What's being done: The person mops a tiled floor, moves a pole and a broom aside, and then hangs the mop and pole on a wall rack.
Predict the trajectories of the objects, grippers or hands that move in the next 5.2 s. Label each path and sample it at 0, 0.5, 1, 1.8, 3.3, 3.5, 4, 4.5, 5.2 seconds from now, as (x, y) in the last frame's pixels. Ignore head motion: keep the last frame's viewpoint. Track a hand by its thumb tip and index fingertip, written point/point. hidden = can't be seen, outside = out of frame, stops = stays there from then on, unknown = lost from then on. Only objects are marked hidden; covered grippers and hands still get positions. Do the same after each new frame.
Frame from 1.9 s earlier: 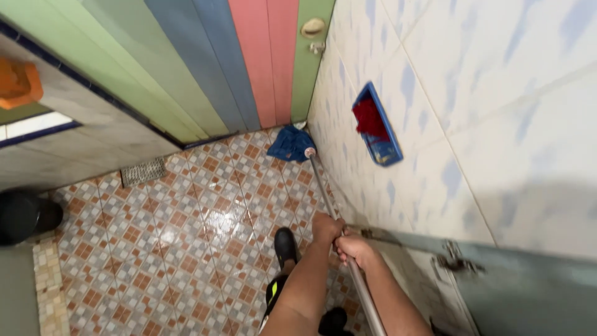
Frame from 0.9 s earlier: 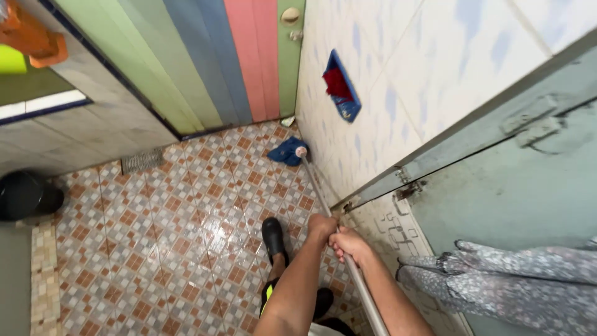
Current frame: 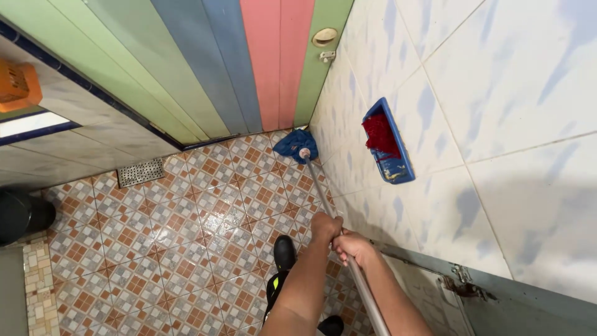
blue mop with metal handle: (320, 190) (307, 238) (278, 258) (291, 180) (316, 231) (318, 232) (320, 202) (320, 200) (357, 310)
left hand: (340, 218)/(330, 223) (330, 266)/(318, 269) (305, 285)/(296, 288) (312, 206)/(304, 213) (338, 254)/(327, 262) (337, 258)/(330, 261) (337, 229)/(331, 237) (339, 228)/(333, 224) outside
right hand: (333, 245)/(332, 240) (328, 296)/(327, 295) (302, 309)/(301, 313) (309, 235)/(308, 229) (331, 290)/(329, 283) (330, 292)/(331, 286) (329, 253)/(331, 251) (331, 253)/(331, 252) outside

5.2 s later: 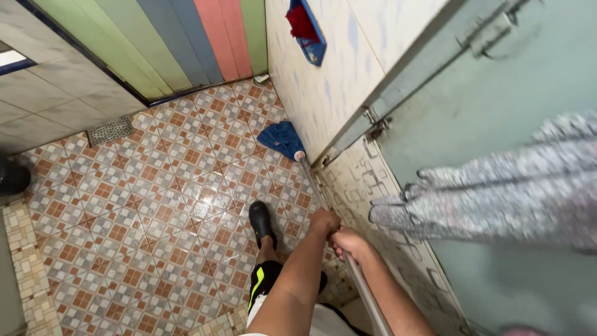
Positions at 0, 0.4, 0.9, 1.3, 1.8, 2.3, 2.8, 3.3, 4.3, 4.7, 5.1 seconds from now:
blue mop with metal handle: (316, 188) (316, 202) (306, 175) (288, 131) (284, 100) (298, 136) (309, 199) (301, 187) (270, 102) (272, 133) (281, 191)
left hand: (334, 223)/(331, 227) (341, 231)/(334, 238) (327, 199)/(323, 209) (307, 152)/(300, 161) (302, 122)/(294, 131) (317, 158)/(312, 168) (334, 218)/(327, 233) (326, 212)/(321, 222) (290, 121)/(285, 130) (295, 152)/(288, 161) (309, 215)/(309, 224)
right hand: (333, 239)/(328, 236) (336, 253)/(334, 251) (324, 222)/(326, 221) (303, 174)/(305, 173) (296, 139)/(296, 135) (316, 183)/(314, 179) (329, 250)/(326, 245) (323, 242)/(327, 227) (287, 143)/(288, 139) (293, 177)/(295, 173) (305, 241)/(305, 227)

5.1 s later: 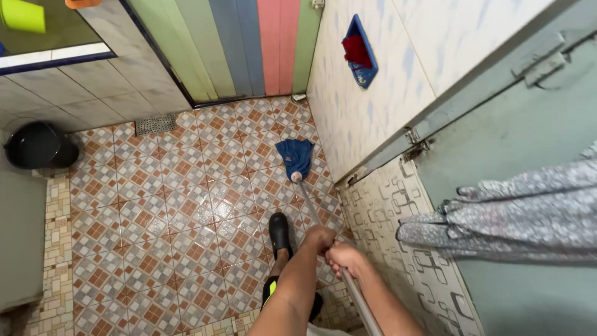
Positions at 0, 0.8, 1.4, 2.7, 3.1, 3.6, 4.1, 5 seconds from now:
blue mop with metal handle: (312, 206) (299, 151) (289, 117) (299, 198) (287, 141) (279, 122) (275, 180) (273, 177)
left hand: (333, 234)/(332, 243) (317, 172)/(309, 180) (308, 134)/(300, 143) (321, 223)/(316, 233) (307, 161)/(300, 172) (296, 144)/(291, 151) (294, 206)/(290, 207) (295, 199)/(287, 210)
right hand: (329, 258)/(329, 245) (313, 193)/(314, 188) (302, 157)/(305, 152) (315, 246)/(311, 239) (301, 182)/(302, 179) (292, 163)/(293, 160) (295, 229)/(294, 222) (287, 223)/(285, 220)

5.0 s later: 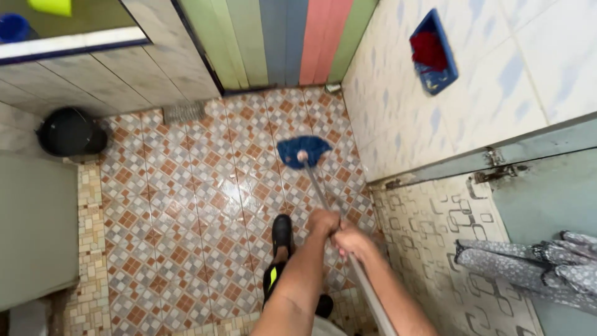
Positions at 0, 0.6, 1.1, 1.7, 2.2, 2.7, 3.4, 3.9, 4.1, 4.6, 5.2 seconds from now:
blue mop with metal handle: (317, 189) (300, 124) (300, 170) (308, 241) (292, 200) (272, 133) (273, 210) (278, 229) (279, 223) (264, 153) (273, 150)
left hand: (338, 212)/(328, 223) (318, 148)/(309, 146) (319, 196)/(313, 199) (336, 275)/(326, 271) (312, 227)/(306, 232) (287, 155)/(279, 150) (297, 246)/(292, 243) (304, 260)/(291, 250) (301, 248)/(294, 243) (283, 177)/(280, 179) (291, 174)/(286, 174)
right hand: (334, 240)/(330, 237) (314, 170)/(315, 166) (316, 221)/(313, 216) (328, 299)/(327, 304) (307, 251)/(305, 244) (283, 177)/(283, 172) (294, 268)/(293, 268) (297, 293)/(295, 284) (294, 281)/(292, 274) (278, 200)/(275, 197) (289, 198)/(287, 199)

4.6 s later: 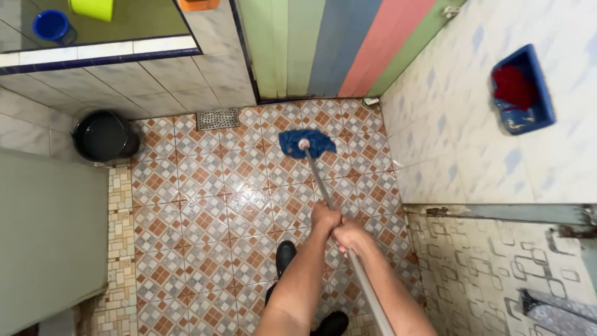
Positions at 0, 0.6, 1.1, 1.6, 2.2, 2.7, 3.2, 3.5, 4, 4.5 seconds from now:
blue mop with metal handle: (318, 179) (327, 176) (372, 272) (361, 234) (330, 162) (326, 225) (325, 302) (328, 294) (308, 206) (300, 163)
left hand: (337, 205)/(331, 206) (347, 205)/(339, 201) (400, 310)/(381, 294) (380, 265)/(366, 254) (347, 189)/(336, 183) (352, 254)/(336, 247) (358, 332)/(331, 315) (357, 322)/(354, 325) (329, 230)/(325, 236) (321, 188)/(311, 190)
right hand: (336, 236)/(332, 231) (346, 232)/(344, 234) outside (383, 299)/(379, 290) (345, 214)/(343, 209) (350, 294)/(347, 283) outside outside (326, 265)/(321, 256) (318, 218)/(317, 215)

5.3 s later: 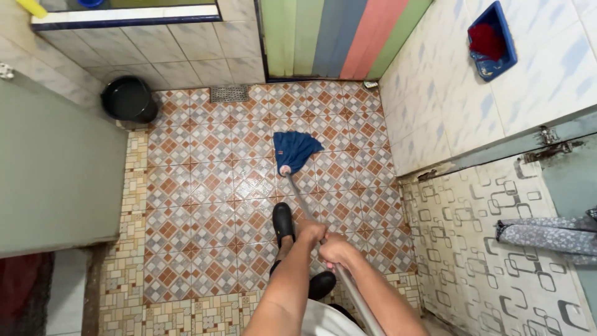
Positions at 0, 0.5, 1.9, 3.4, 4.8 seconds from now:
blue mop with metal handle: (300, 200) (314, 180) (286, 171) (277, 120) (279, 192)
left hand: (325, 229)/(325, 234) (336, 208)/(332, 214) (310, 199)/(302, 198) (292, 142)/(286, 140) (293, 220)/(288, 218)
right hand: (325, 253)/(320, 238) (335, 231)/(330, 224) (309, 225)/(306, 218) (289, 161)/(287, 160) (282, 244)/(282, 238)

